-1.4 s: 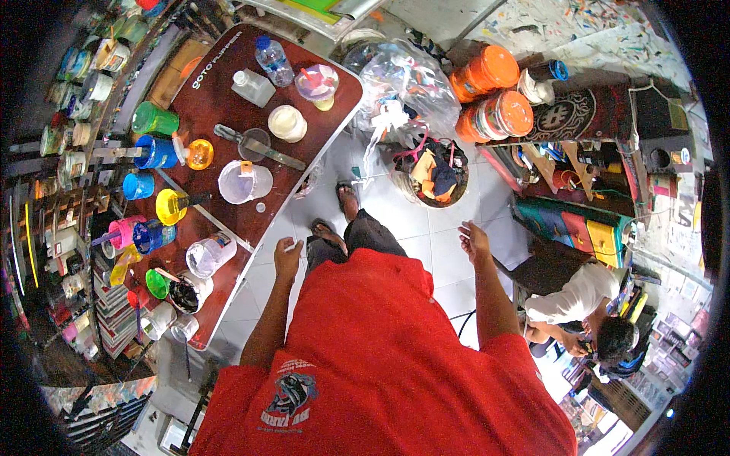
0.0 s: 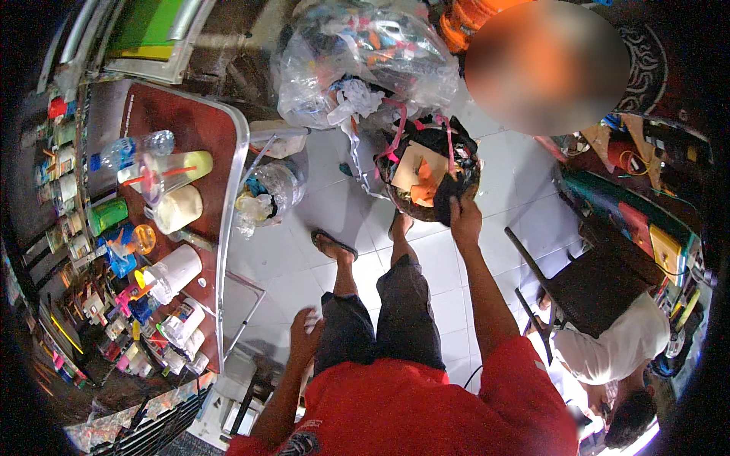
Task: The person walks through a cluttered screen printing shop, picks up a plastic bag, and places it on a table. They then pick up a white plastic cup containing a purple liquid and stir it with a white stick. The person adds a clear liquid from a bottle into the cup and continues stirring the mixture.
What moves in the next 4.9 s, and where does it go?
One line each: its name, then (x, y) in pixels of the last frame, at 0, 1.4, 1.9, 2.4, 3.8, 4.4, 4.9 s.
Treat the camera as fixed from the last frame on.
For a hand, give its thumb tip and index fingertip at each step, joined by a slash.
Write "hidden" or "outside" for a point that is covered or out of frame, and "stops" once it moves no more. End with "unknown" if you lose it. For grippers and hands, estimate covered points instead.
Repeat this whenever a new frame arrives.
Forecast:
translucent white plastic bottle: (148, 165) (148, 165) (148, 165) (160, 158) (164, 372) (164, 391) (165, 420)
white bottle cap: (126, 171) (126, 171) (126, 171) (146, 150) (146, 368) (143, 396) (151, 437)
dark cloth rag: (447, 196) (408, 187) (408, 187) (408, 187) hidden hidden hidden
left hand: (326, 322)/(317, 309) (283, 325)/(283, 318) (324, 358)/(323, 358) (328, 359)/(327, 355) (171, 375)/(161, 374) (176, 395)/(160, 391) (185, 428)/(153, 415)
right hand: (451, 202)/(456, 205) (377, 221)/(378, 207) (143, 173)/(144, 159) (161, 149)/(164, 142) (133, 392)/(125, 380) (149, 399)/(137, 386) (154, 438)/(144, 427)

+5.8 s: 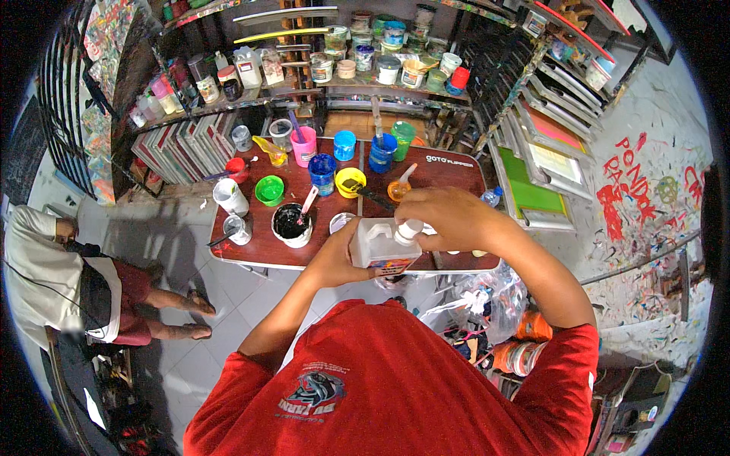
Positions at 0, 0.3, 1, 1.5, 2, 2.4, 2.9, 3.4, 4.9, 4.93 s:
translucent white plastic bottle: (386, 245) (391, 243) (401, 241) (399, 222) (406, 209) (415, 205) (418, 203) stops
white bottle cap: (411, 227) (418, 225) (435, 211) (442, 208) (441, 201) stops
left hand: (379, 273)/(374, 226) (385, 271)/(382, 227) (393, 267)/(387, 223) (393, 248)/(389, 207) (404, 233)/(401, 194) (414, 227)/(412, 190) (418, 224)/(417, 187) stops
right hand: (420, 239)/(407, 221) (431, 236)/(424, 220) (440, 221)/(430, 199) (442, 218)/(445, 201) (440, 211)/(442, 194) stops

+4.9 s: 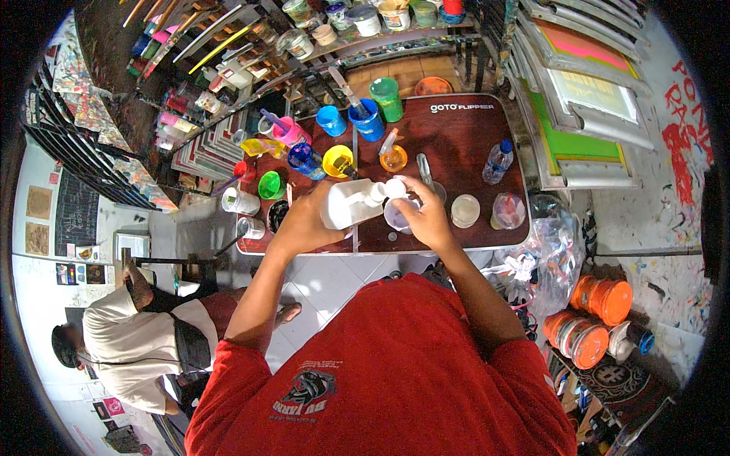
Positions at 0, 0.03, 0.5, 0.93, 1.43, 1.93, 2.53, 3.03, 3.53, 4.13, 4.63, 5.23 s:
translucent white plastic bottle: (352, 203) (352, 203) (354, 203) (362, 199) (352, 210) (345, 215) (343, 215) (347, 212) (349, 212) (373, 197) (430, 131) (456, 142)
white bottle cap: (395, 188) (395, 188) (397, 187) (404, 180) (404, 205) (389, 202) (397, 206) (388, 210) (384, 186) (383, 180) (439, 111) (468, 130)
left hand: (345, 230)/(342, 187) (345, 230)/(342, 187) (347, 231)/(342, 189) (364, 225)/(352, 186) (357, 235)/(337, 204) (352, 237)/(334, 210) (349, 237)/(332, 212) (352, 234)/(335, 211) (355, 233)/(337, 207) (374, 222)/(361, 191) (432, 153)/(419, 125) (456, 157)/(445, 136)
right hand: (393, 203)/(397, 178) (393, 203)/(398, 178) (394, 201)/(400, 177) (404, 195)/(408, 172) (416, 214)/(410, 198) (408, 214)/(403, 207) (405, 210)/(405, 201) (401, 213)/(394, 200) (394, 198)/(395, 179) (381, 190)/(400, 183) (481, 273)/(476, 276) (481, 351)/(482, 354)

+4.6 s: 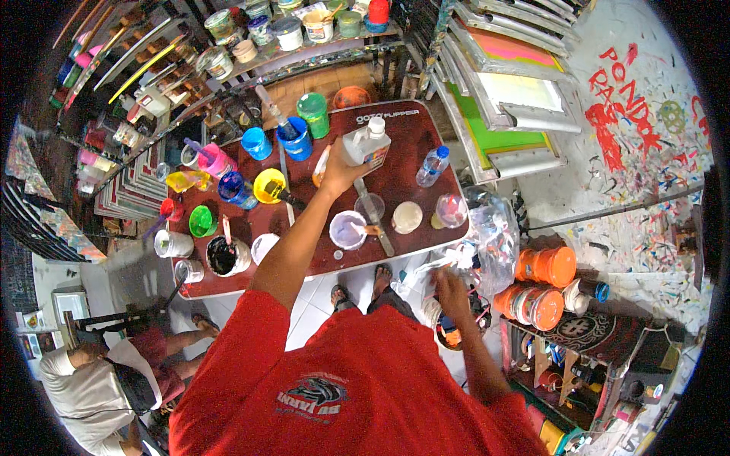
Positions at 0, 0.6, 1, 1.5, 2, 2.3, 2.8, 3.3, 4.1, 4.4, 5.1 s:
translucent white plastic bottle: (366, 146) (385, 151) stops
white bottle cap: (376, 125) (397, 138) stops
white cup of pale purple ink: (348, 230) (348, 230) (348, 230) (348, 230) (355, 231) (352, 245) (305, 241) (273, 263) (249, 251) (253, 266) (254, 264)
orange-handled stirring spatula: (366, 229) (366, 229) (366, 229) (366, 229) (362, 236) (369, 245) (328, 261) (273, 310) (258, 337) (253, 340) (250, 360)
left hand: (371, 168)/(355, 141) (386, 166)/(373, 147) (386, 169)/(380, 149) (329, 263)/(315, 248) (364, 248)/(347, 228) (359, 250)/(342, 224) (317, 244)/(290, 213) (288, 259)/(257, 226) (277, 249)/(234, 222) (275, 258)/(233, 232) (279, 264)/(243, 233)
right hand: (439, 274)/(433, 277) (450, 342)/(451, 344) (443, 317)/(445, 316) (372, 248)/(380, 229) (366, 239)/(369, 234) (373, 246)/(377, 240) (322, 253)/(325, 244) (282, 292)/(286, 283) (269, 320)/(270, 305) (256, 321)/(262, 305) (252, 342)/(250, 327)

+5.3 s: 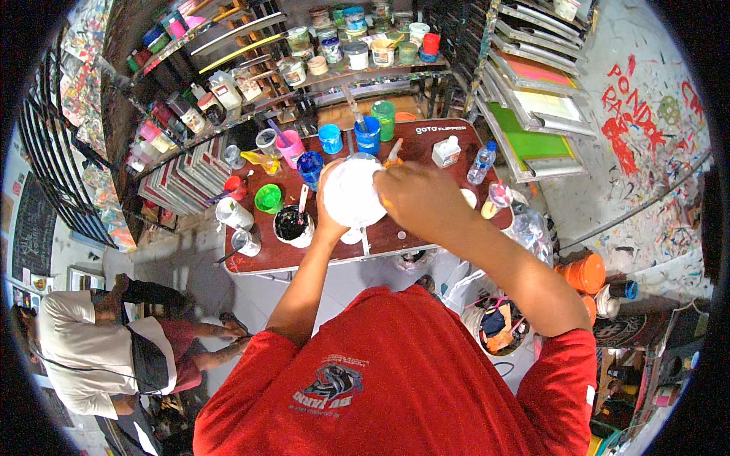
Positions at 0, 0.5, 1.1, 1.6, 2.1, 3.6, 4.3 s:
white cup of pale purple ink: (355, 192) (364, 188) (346, 189) (341, 186) (353, 190) (367, 211) (375, 197)
orange-handled stirring spatula: (386, 171) (403, 179) (366, 207) (398, 172) (385, 197) (398, 200) (411, 192)
left hand: (369, 196)/(345, 165) (363, 190)/(341, 159) (350, 191)/(327, 157) (347, 191)/(321, 159) (355, 193)/(338, 157) (374, 216)/(355, 178) (366, 219)/(353, 176)
right hand: (385, 197)/(388, 188) (396, 173)/(395, 182) (370, 209)/(378, 203) (401, 163)/(393, 167) (383, 197)/(390, 189) (366, 187)/(371, 206) (427, 187)/(428, 188)

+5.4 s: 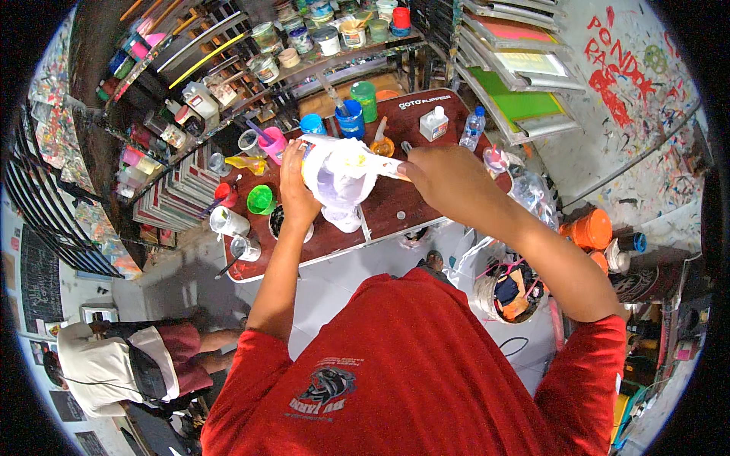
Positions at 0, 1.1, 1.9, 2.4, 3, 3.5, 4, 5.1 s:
white cup of pale purple ink: (339, 173) (324, 151) (323, 154) (334, 158) (340, 164) (350, 165) (412, 180) (423, 178)
orange-handled stirring spatula: (388, 168) (387, 146) (377, 137) (359, 160) (370, 172) (416, 155) (484, 176) (473, 193)
left hand: (329, 175)/(306, 146) (317, 155)/(299, 124) (317, 157)/(300, 123) (326, 162)/(312, 126) (332, 168)/(320, 132) (346, 176)/(333, 137) (400, 185)/(400, 145) (411, 185)/(408, 146)
right hand: (401, 170)/(420, 173) (417, 157)/(422, 155) (399, 147)/(406, 145) (373, 179)/(384, 180) (383, 186)/(394, 181) (430, 170)/(436, 168) (491, 183)/(493, 181) (482, 209)/(487, 208)

